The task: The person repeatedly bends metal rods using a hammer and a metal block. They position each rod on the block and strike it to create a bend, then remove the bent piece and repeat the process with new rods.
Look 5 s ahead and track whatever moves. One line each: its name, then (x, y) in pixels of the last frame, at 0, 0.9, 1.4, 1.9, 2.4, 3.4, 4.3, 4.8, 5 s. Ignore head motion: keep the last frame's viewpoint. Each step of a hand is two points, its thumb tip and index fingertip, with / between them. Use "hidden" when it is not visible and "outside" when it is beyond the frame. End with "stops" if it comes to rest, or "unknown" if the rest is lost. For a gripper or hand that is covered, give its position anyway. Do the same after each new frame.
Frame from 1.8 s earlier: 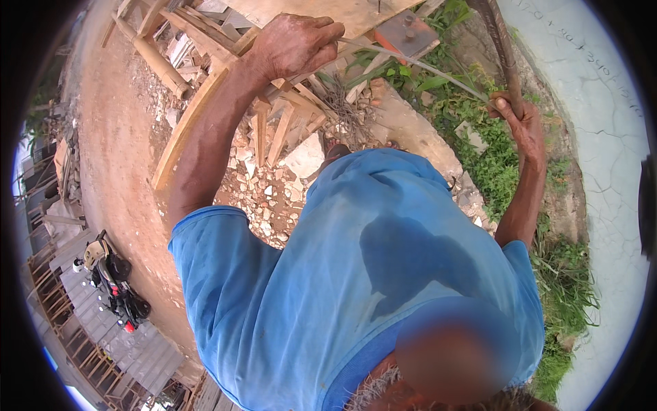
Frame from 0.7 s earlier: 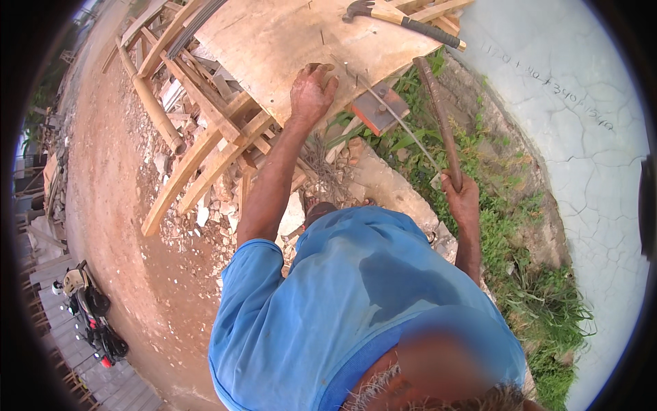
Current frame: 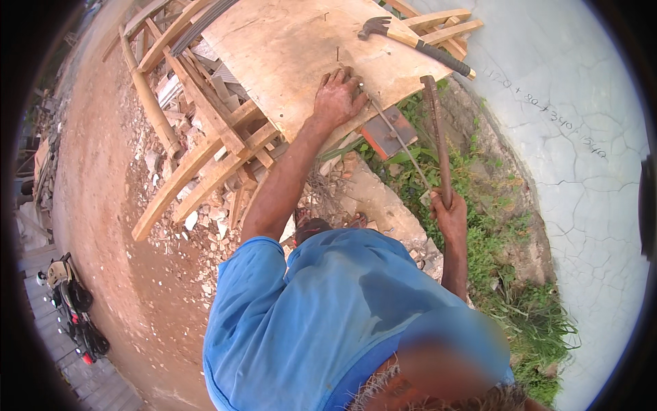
thin steel rod: (388, 123) (402, 151) (401, 153) (398, 151) (400, 145) (386, 152) (368, 152) (386, 149) (380, 152)
long rusty rebar bending bar: (445, 170) (477, 203) (467, 181) (470, 173) (475, 171) (413, 263) (373, 266) (397, 219) (380, 169)
left hand: (364, 95)/(359, 80) (374, 91)/(370, 74) (371, 89)/(368, 73) (370, 89)/(368, 74) (423, 217)/(426, 220) (331, 196)/(332, 203) (315, 164)/(320, 169) (316, 182)/(313, 181) (317, 186)/(315, 182)
right hand: (434, 194)/(433, 193) (467, 222)/(472, 227) (472, 192)/(479, 191) (477, 178)/(480, 175) (475, 176)/(481, 178) (404, 233)/(419, 247) (376, 233)/(384, 245) (381, 211)/(382, 224) (367, 162)/(367, 165)

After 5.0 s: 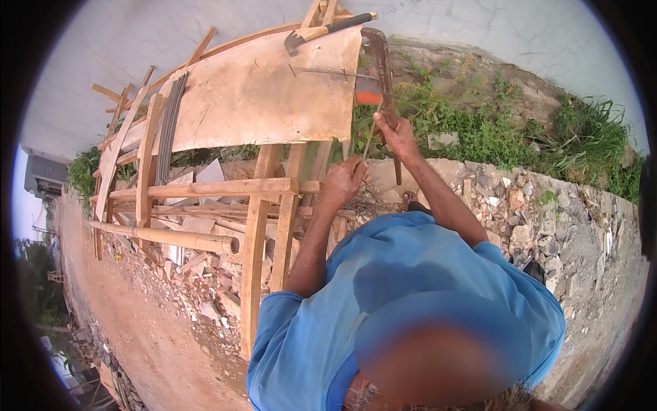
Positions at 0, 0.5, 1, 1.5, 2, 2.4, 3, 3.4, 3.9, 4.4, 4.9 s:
thin steel rod: (380, 103) (397, 43) (375, 62) (358, 82) (347, 70) (345, 84) stops
long rusty rebar bending bar: (391, 115) (434, 80) (417, 68) (400, 80) (399, 71) (391, 83) (389, 83) (413, 78) (441, 73) (435, 66) (441, 70)
left hand: (365, 165)/(360, 167) (351, 94)/(342, 87) (338, 88)/(332, 84) (334, 108)/(329, 106) (336, 88)/(331, 86) (334, 100)/(329, 96) (333, 93)/(329, 90) stops
right hand: (379, 118)/(380, 124) (413, 77)/(404, 72) (405, 76)/(400, 76) (388, 86)/(390, 89) (389, 81)/(391, 84) (381, 91)/(385, 95) (377, 90)/(383, 94) (403, 85)/(408, 88) (447, 77)/(451, 73) (439, 68)/(439, 62) (460, 64)/(466, 59)

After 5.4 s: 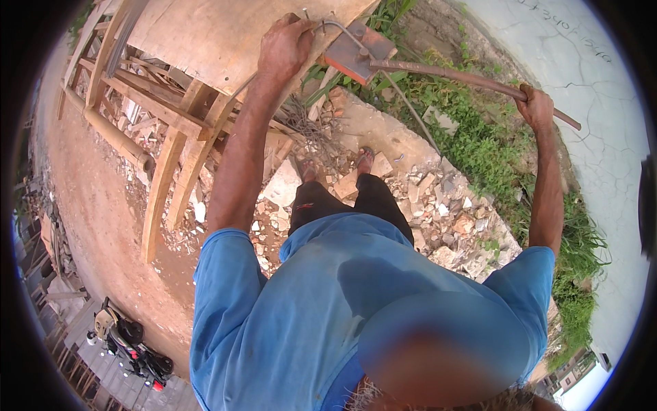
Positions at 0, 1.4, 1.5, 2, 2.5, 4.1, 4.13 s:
thin steel rod: (335, 24) (335, 23) (333, 23) (340, 22) (353, 25) (360, 32) (361, 32)
long rusty rebar bending bar: (483, 82) (479, 72) (479, 73) (477, 102) (456, 173) (386, 213) (385, 213)
left hand: (311, 34)/(314, 24) (312, 33)/(314, 23) (312, 32)/(315, 23) (314, 31)/(320, 22) (324, 28)/(329, 20) (328, 31)/(334, 26) (329, 30)/(335, 25)
right hand: (514, 90)/(522, 93) (509, 83)/(515, 84) (510, 86)/(516, 87) (503, 125)/(508, 124) (459, 206)/(471, 215) (374, 226)/(379, 247) (371, 226)/(376, 246)

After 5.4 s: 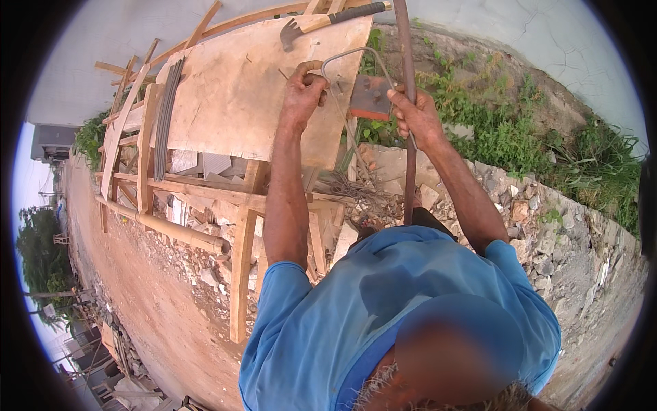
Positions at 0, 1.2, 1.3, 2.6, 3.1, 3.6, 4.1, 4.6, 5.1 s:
thin steel rod: (345, 52) (369, 80) (370, 83) (369, 84) (371, 79) (379, 71) (386, 69) (384, 66) (372, 77)
long rusty rebar bending bar: (411, 98) (400, 42) (413, 34) (449, 65) (472, 116) (477, 161) (470, 185) (457, 200) (462, 178)
left hand: (326, 79)/(329, 73) (386, 60)/(377, 64) (387, 61)/(377, 63) (395, 61)/(382, 65) (389, 64)/(381, 64) (386, 49)/(382, 51) (400, 42)/(393, 43) (399, 36)/(391, 39) (402, 50)/(393, 51)
right hand: (390, 93)/(393, 94) (413, 64)/(419, 65) (430, 60)/(437, 60) (466, 51)/(475, 50) (499, 122)/(502, 120) (493, 186)/(497, 187) (471, 198)/(485, 212) (453, 210)/(466, 229) (468, 205)/(477, 212)

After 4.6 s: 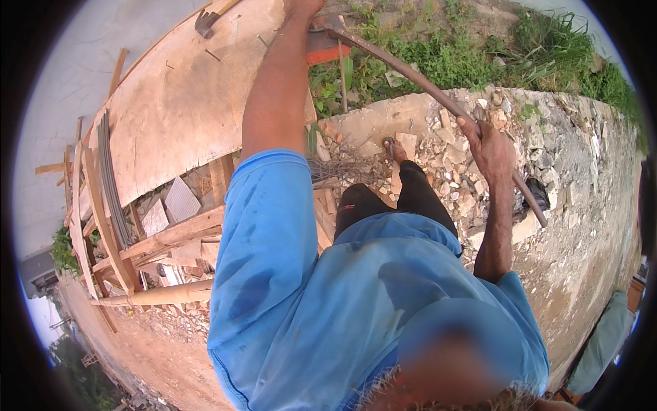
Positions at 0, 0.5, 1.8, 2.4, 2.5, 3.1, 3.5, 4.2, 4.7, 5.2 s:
thin steel rod: (313, 23) (307, 34) outside (305, 34) (307, 34) (310, 37) (311, 43) (311, 42) (310, 43) (309, 38)
long rusty rebar bending bar: (457, 110) (449, 88) (354, 4) (337, 34) (341, 31) (361, 27) (432, 15) outside outside (443, 41)
left hand: outside outside/(317, 2) outside/(317, 3) (325, 1)/(316, 7) outside/(316, 8) (332, 7)/(324, 16) (335, 7)/(326, 11) (333, 6)/(323, 10) (330, 6)/(322, 11) (326, 3)/(321, 6)
right hand: (461, 119)/(479, 137) (469, 111)/(480, 115) (376, 15)/(381, 14) (357, 44)/(363, 43) (357, 43)/(366, 43) (367, 38)/(376, 42) (448, 20)/(448, 17) outside outside (462, 38)/(466, 38)

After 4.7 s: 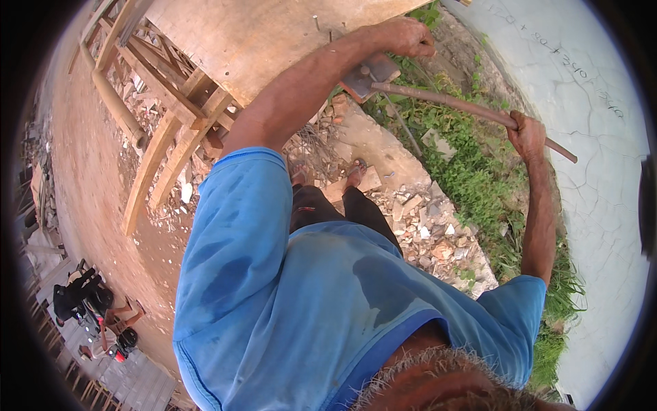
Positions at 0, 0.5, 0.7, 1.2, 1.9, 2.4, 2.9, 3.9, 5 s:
thin steel rod: (380, 55) (386, 51) (391, 51) (411, 51) (413, 47) (387, 44) (375, 71) hidden hidden
long rusty rebar bending bar: (483, 111) (457, 179) (457, 181) (418, 216) (376, 232) (414, 214) (448, 171) (425, 202) hidden
left hand: (431, 55)/(424, 49) (433, 49)/(430, 45) (435, 48)/(433, 43) (454, 44)/(452, 39) (457, 44)/(455, 38) (444, 42)/(446, 37) (446, 52)/(439, 43) (331, 173)/(329, 170) (157, 16)/(136, 9)
right hand: (506, 117)/(512, 118) (469, 198)/(474, 201) (460, 199)/(465, 203) (411, 240)/(414, 243) (370, 244)/(371, 248) (403, 230)/(407, 240) (429, 191)/(429, 197) (431, 206)/(434, 213) (413, 149)/(421, 160)

